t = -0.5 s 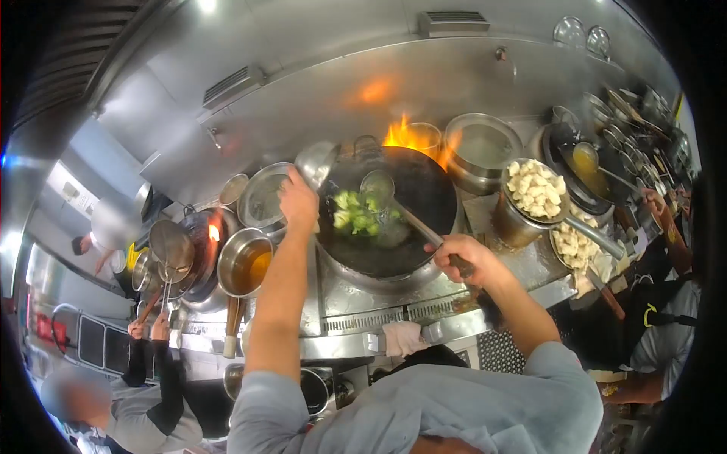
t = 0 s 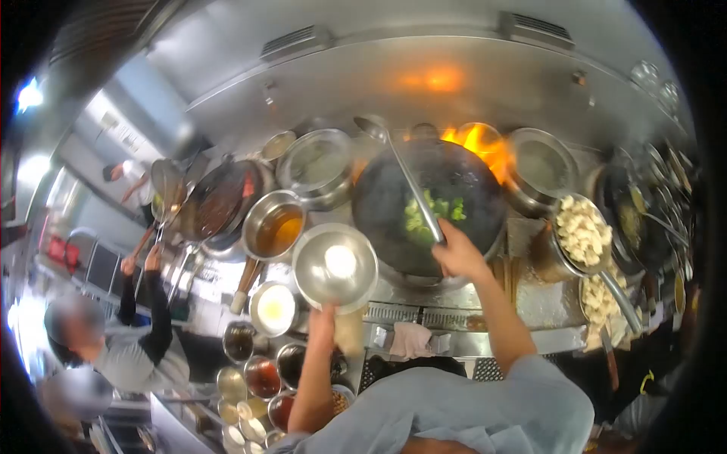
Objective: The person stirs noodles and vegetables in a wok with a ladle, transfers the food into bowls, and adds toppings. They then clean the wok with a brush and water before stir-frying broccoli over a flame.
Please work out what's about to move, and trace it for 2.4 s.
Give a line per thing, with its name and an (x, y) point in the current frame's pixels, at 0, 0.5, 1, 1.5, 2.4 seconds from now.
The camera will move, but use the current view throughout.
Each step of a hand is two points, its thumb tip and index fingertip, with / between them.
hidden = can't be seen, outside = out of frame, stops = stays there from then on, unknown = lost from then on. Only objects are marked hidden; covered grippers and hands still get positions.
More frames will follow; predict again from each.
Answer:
steel mixing bowl: (335, 268) (304, 418) (328, 435) (321, 425) outside
long steel ladle: (407, 176) (329, 178) (420, 230) (322, 141) hidden
left hand: (334, 301)/(331, 293) (322, 439)/(324, 431) outside/(338, 447) (336, 448)/(334, 440) outside
right hand: (434, 249)/(432, 225) (350, 166)/(349, 170) (448, 247)/(435, 243) (359, 200)/(359, 194) (464, 200)/(451, 193)

